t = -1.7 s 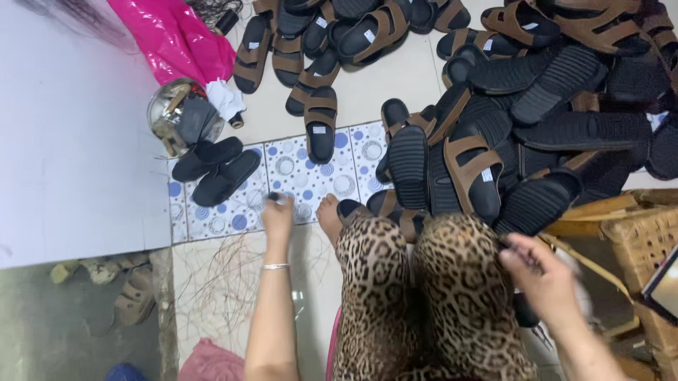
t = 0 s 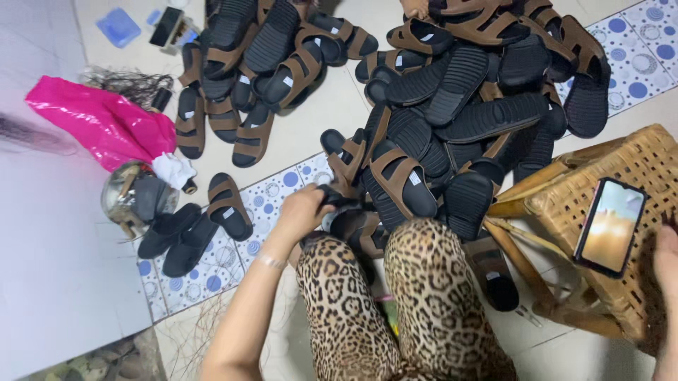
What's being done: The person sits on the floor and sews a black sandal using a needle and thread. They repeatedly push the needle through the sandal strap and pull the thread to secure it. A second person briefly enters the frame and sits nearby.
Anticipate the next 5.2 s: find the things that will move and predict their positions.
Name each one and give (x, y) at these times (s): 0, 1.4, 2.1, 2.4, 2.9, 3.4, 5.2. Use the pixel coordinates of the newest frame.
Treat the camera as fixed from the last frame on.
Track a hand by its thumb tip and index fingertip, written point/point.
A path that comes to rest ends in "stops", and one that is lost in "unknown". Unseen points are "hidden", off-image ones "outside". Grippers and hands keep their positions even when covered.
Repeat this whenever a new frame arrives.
black sandal with brown straps: (337, 198) (390, 227) (392, 223) (393, 217) (395, 222) stops
wooden-handled sewing awl: hidden hidden (425, 258) (427, 252) (423, 253) (429, 245) hidden
brown sewing thread: hidden hidden hidden hidden hidden (461, 178) (390, 249)
left hand: (331, 215)/(321, 208) (390, 266)/(371, 245) (401, 276)/(390, 217) (407, 272)/(394, 217) (401, 275)/(397, 263) (389, 286)/(387, 291) (200, 238)/(186, 263)

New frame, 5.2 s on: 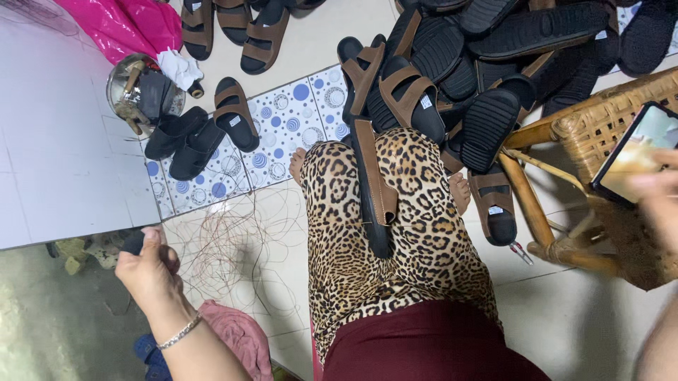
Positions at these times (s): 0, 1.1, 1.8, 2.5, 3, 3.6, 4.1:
wooden-handled sewing awl: hidden (406, 216) (404, 222) (395, 219) (417, 216) (396, 223) (429, 216)
brown sewing thread: (362, 222) (364, 224) (377, 224) (368, 220) (365, 222) (368, 222) (375, 218)
left hand: (151, 231)/(140, 260) (369, 236)/(351, 188) (387, 250)/(367, 189) (357, 235)/(364, 231) (339, 223)/(335, 208) (374, 238)/(357, 216) (362, 238)/(360, 200)
right hand: (638, 185)/(641, 187) (411, 226)/(392, 222) (418, 226)/(393, 221) (395, 232)/(398, 215) (434, 232)/(406, 213) (400, 228)/(391, 225) (461, 223)/(428, 210)

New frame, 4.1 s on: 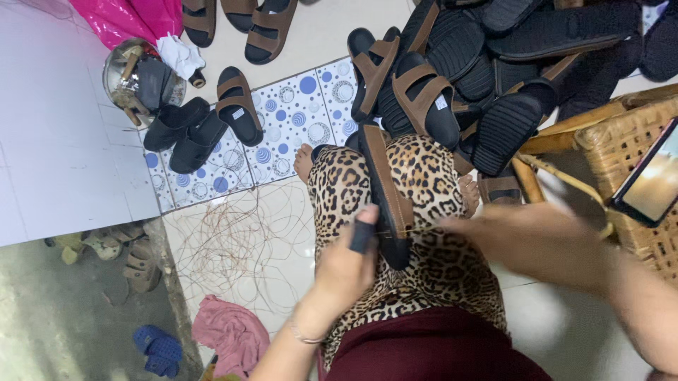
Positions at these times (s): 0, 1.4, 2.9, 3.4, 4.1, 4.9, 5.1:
wooden-handled sewing awl: (445, 231) hidden (424, 236) (429, 237) (437, 237) (410, 235) (417, 229)
left hand: (375, 252)/(376, 214) (360, 262)/(385, 259) (393, 264)/(370, 197) (402, 259)/(382, 200) (406, 264)/(381, 205) (399, 258)/(376, 217) (370, 259)/(374, 261)
right hand: (478, 240)/(444, 225) (456, 239)/(454, 223) (435, 246)/(408, 229) (447, 249)/(413, 239) (462, 259)/(415, 236) (416, 239)/(410, 228) (419, 245)/(409, 224)

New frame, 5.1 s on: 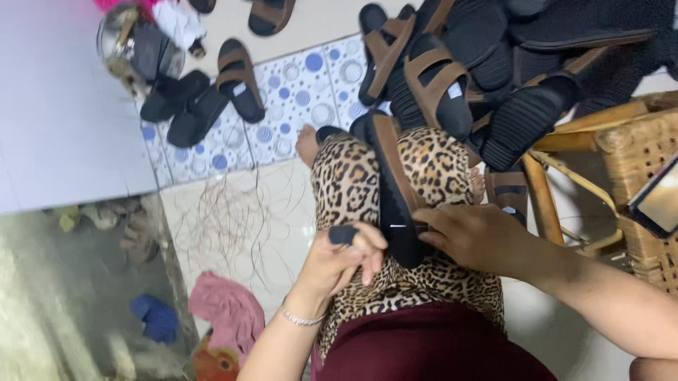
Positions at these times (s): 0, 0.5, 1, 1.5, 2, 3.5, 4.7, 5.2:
black sandal with brown straps: (395, 188) (392, 194) (392, 194) (392, 194) (392, 194) (387, 185) (389, 195) (388, 229)
wooden-handled sewing awl: (422, 226) (493, 228) (446, 239) (440, 246) (432, 255) hidden hidden hidden
brown sewing thread: (390, 226) (425, 229) (391, 225) (385, 245) (383, 230) hidden (410, 234) (412, 263)
left hand: (371, 255)/(376, 257) (325, 238)/(322, 222) (251, 231)/(241, 213) (370, 282)/(349, 294) (258, 152)/(271, 148) (406, 255)/(384, 195) (411, 263)/(371, 210) (402, 303)/(372, 258)
right hand: (423, 243)/(414, 220) (491, 242)/(467, 215) (464, 239)/(441, 225) (523, 198)/(527, 200) (432, 271)/(421, 282) (414, 236)/(399, 215) (443, 278)/(440, 284) (516, 201)/(514, 204)

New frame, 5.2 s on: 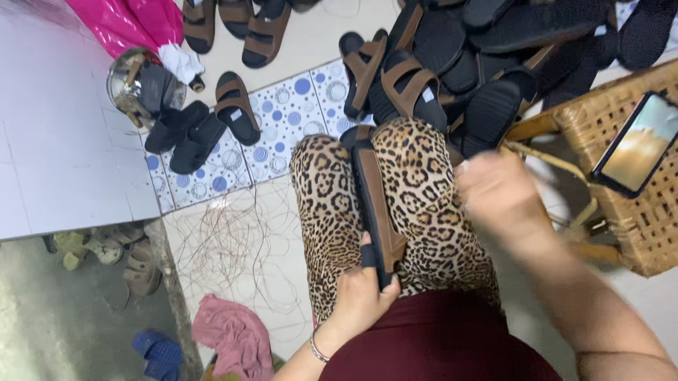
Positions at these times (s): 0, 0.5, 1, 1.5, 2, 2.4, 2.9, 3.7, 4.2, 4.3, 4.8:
black sandal with brown straps: (377, 215) (374, 203) (374, 203) (373, 205) (375, 203) (372, 192) (379, 201) stops
wooden-handled sewing awl: hidden hidden hidden (413, 239) (416, 238) (409, 239) (401, 241) (428, 234) hidden hidden hidden
brown sewing thread: (400, 241) (394, 247) (375, 248) (381, 242) (380, 242) (379, 242) (379, 242) (400, 236) (388, 234) (376, 232) (380, 241)
left hand: (395, 282)/(363, 240) (302, 205)/(318, 188) (264, 186)/(272, 195) (382, 268)/(359, 206) (387, 271)/(366, 211) (395, 263)/(369, 205) (372, 251)/(375, 244) (364, 260)/(352, 236) (260, 208)/(273, 217) (244, 192)/(262, 193) (258, 184)/(269, 195)
right hand: (487, 172)/(486, 175) (422, 270)/(420, 268) (412, 206)/(415, 217) (420, 251)/(391, 242) (423, 249)/(395, 242) (398, 244)/(385, 241) (409, 253)/(394, 237) (424, 226)/(429, 225) (556, 140)/(560, 149) (463, 201)/(464, 211) (414, 210)/(418, 224)

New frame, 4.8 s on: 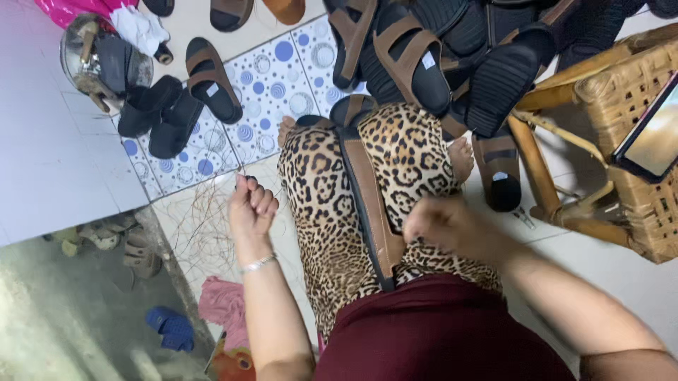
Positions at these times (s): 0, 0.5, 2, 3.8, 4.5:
wooden-handled sewing awl: hidden (413, 248) (443, 232) hidden (419, 242)
left hand: (242, 182)/(255, 194) (379, 280)/(351, 212) (386, 268)/(348, 218) (296, 277)/(291, 295) (257, 190)/(268, 191)
right hand: (416, 218)/(420, 231) (420, 256)/(390, 241) (440, 253)/(431, 257) unknown

